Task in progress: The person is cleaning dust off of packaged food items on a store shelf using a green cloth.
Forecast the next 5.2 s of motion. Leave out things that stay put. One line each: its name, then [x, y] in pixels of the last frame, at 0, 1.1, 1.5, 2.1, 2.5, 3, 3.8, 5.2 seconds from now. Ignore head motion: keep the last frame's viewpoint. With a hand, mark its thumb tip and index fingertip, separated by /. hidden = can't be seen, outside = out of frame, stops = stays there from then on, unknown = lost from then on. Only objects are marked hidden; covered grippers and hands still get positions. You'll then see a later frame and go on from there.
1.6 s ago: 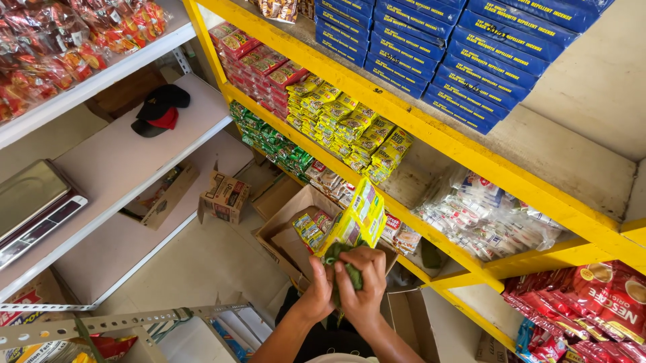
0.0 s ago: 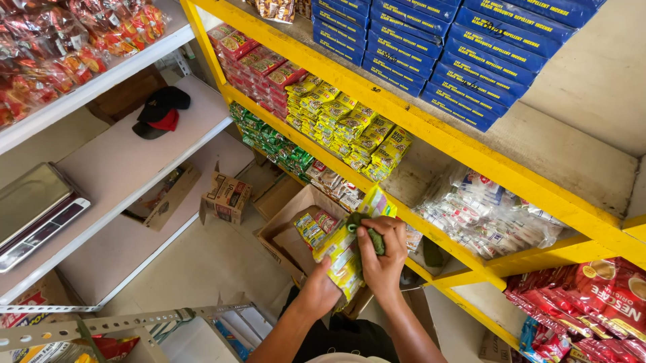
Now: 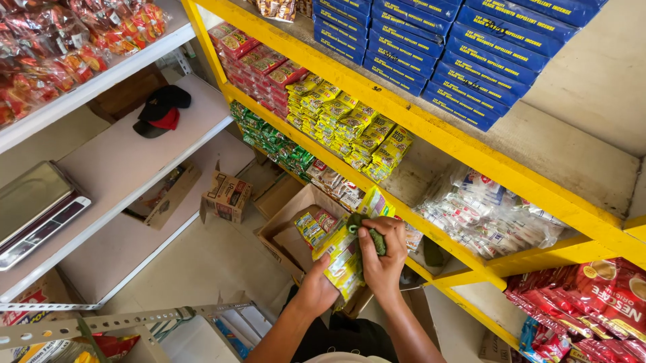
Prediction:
green cloth: [367, 232] [401, 240] [379, 238] [334, 244] [354, 216] [352, 225] [340, 248] [367, 232]
strip of yellow sachets: [351, 246] [346, 243] [346, 271] [333, 260] [346, 281] [339, 279] [334, 276] [324, 270]
left hand: [330, 260]/[351, 243] [299, 228]/[297, 223] [344, 258]/[351, 258] [324, 240]/[346, 236] [338, 256]/[349, 233] [326, 255]/[355, 249] [319, 253]/[346, 250] [304, 229]/[328, 227]
right hand: [360, 231]/[365, 225] [388, 221]/[388, 214] [363, 230]/[362, 222] [338, 248]/[336, 231] [355, 223]/[353, 211] [344, 229]/[349, 223] [333, 252]/[335, 234] [348, 233]/[357, 206]

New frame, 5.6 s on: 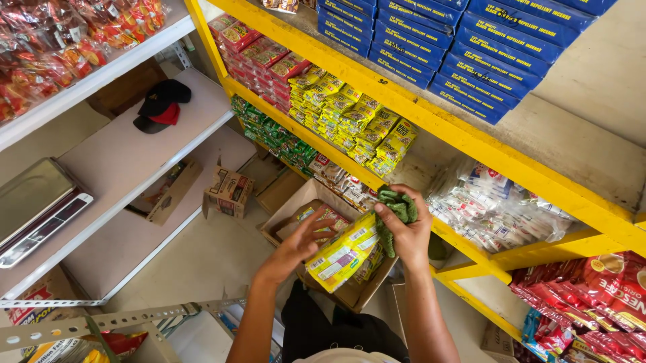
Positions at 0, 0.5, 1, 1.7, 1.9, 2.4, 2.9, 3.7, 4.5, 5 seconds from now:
green cloth: [396, 212] [416, 203] [415, 199] [410, 199] [412, 197] [361, 191] [329, 218] [331, 242] [364, 200] [347, 208]
strip of yellow sachets: [345, 252] [356, 241] [356, 237] [353, 239] [353, 238] [342, 240] [338, 219] [348, 212] [374, 275] [342, 268]
left hand: [318, 244]/[324, 208] [339, 264]/[340, 219] [340, 252]/[349, 221] [334, 246]/[342, 228] [336, 249]/[345, 226] [315, 226]/[343, 206] [303, 237]/[337, 219] [309, 247]/[345, 232] [329, 250]/[357, 230] [344, 242]/[352, 225]
right hand: [375, 208]/[392, 188] [399, 192]/[420, 178] [403, 185]/[424, 174] [398, 185]/[417, 176] [402, 184]/[420, 177] [356, 193]/[361, 177] [327, 227]/[325, 208] [326, 245]/[327, 228] [363, 199]/[361, 196] [341, 209]/[344, 198]

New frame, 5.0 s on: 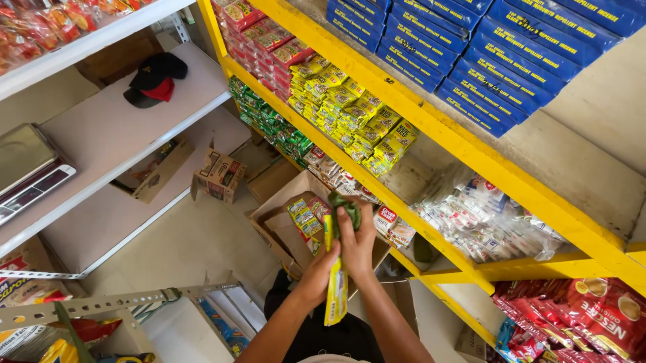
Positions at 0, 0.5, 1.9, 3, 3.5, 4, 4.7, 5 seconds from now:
green cloth: [345, 211] [343, 209] [363, 220] [361, 249] [363, 240] [361, 232] [387, 233] [394, 223]
strip of yellow sachets: [334, 272] [336, 269] [340, 266] [346, 264] [345, 268] [342, 266] [327, 266] [347, 258]
left hand: [338, 245]/[348, 228] [327, 240]/[338, 223] [332, 232]/[357, 228] [335, 228]/[358, 228] [334, 230]/[359, 233] [328, 231]/[353, 232] [316, 226]/[332, 217] [344, 262]/[347, 216]
right hand: [339, 212]/[342, 200] [337, 210]/[342, 200] [357, 223]/[366, 208] [354, 253]/[362, 233] [356, 240]/[364, 226] [350, 234]/[363, 221] [366, 241]/[367, 219] [371, 229]/[381, 209]

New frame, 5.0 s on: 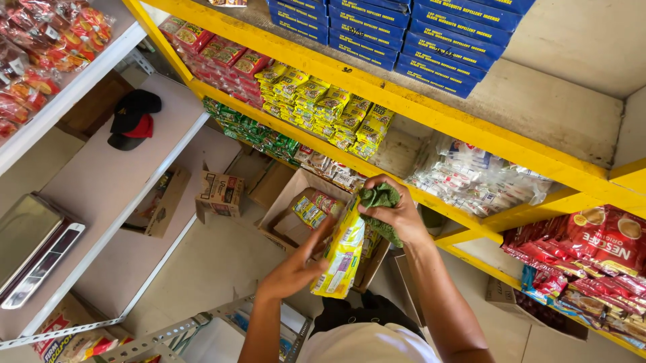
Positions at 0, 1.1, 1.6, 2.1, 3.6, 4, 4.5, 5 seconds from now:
green cloth: [381, 205] [361, 211] [352, 209] [357, 210] [326, 197] [317, 235] [319, 243] [324, 231]
strip of yellow sachets: [343, 248] [336, 257] [325, 253] [327, 255] [333, 250] [326, 234] [317, 220] [322, 230]
left hand: [336, 254]/[333, 209] [343, 236]/[339, 208] [330, 235]/[326, 208] [334, 239]/[334, 209] [305, 226]/[346, 220] [294, 231]/[324, 219] [295, 221]/[319, 212] [305, 225]/[327, 216]
right hand: [360, 216]/[365, 194] [345, 219]/[347, 202] [343, 219]/[340, 200] [335, 217]/[345, 200] [319, 199]/[316, 190] [316, 236]/[315, 220] [317, 250]/[317, 232] [321, 237]/[321, 218]

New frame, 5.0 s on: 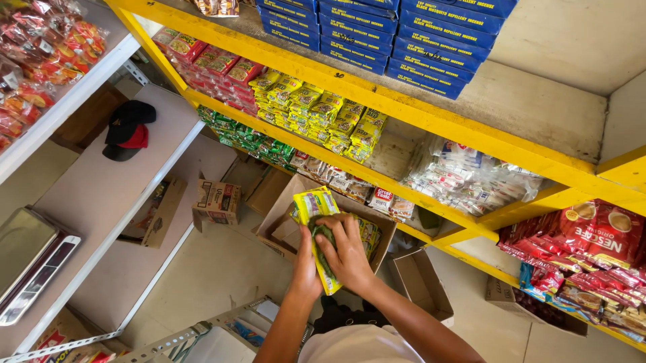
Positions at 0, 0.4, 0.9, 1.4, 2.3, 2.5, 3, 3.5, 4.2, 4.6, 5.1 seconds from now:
green cloth: [322, 237] [333, 214] [338, 231] [347, 228] [382, 179] [383, 170] [375, 196] [363, 195] [377, 201] [386, 195] [388, 188]
strip of yellow sachets: [320, 236] [335, 263] [338, 261] [343, 274] [339, 228] [330, 215] [311, 200] [307, 202] [312, 203] [334, 213] [333, 212]
left hand: [303, 232]/[325, 222] [321, 245]/[328, 221] [324, 242]/[333, 224] [328, 248]/[346, 236] [331, 270]/[334, 255] [316, 243]/[323, 235] [291, 223]/[300, 218] [287, 223]/[295, 216] [297, 223]/[254, 201] [320, 231]/[305, 201] [315, 227]/[316, 212]
right hand: [319, 243]/[318, 224] [327, 215]/[333, 200] [336, 237]/[338, 220] [339, 231]/[347, 211] [361, 174]/[376, 160] [367, 165]/[381, 150] [360, 198]/[371, 169] [346, 195]/[358, 166] [358, 193]/[362, 183] [371, 185]/[374, 177] [379, 175]/[379, 165]

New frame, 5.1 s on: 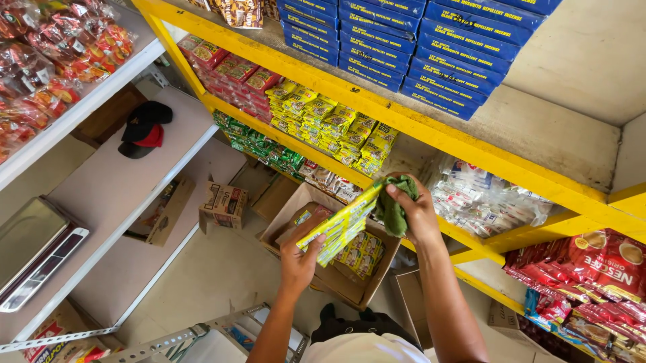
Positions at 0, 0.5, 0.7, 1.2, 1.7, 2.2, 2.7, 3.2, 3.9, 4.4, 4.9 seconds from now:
green cloth: [397, 202] [319, 249] [346, 226] [373, 213] [335, 225] [360, 185] [311, 268] [321, 231] [316, 240] [325, 219] [324, 272]
strip of yellow sachets: [341, 222] [363, 226] [334, 253] [343, 252] [346, 257] [327, 240] [322, 234] [332, 256] [325, 240] [330, 267] [326, 235]
left hand: [322, 235]/[324, 220] [323, 253]/[324, 258] [331, 252]/[330, 236] [332, 258]/[333, 242] [342, 281]/[351, 246] [312, 221]/[333, 224] [282, 216]/[303, 217] [304, 230]/[335, 229] [297, 227]/[329, 229] [309, 241]/[339, 236] [299, 236]/[328, 231]
right hand: [389, 188]/[389, 178] [299, 251]/[307, 232] [332, 225]/[339, 217] [367, 206]/[372, 199] [323, 225]/[331, 213] [359, 175]/[354, 169] [304, 283]/[295, 262] [312, 228]/[310, 211] [312, 245]/[308, 225] [318, 216]/[319, 194] [318, 279]/[318, 252]

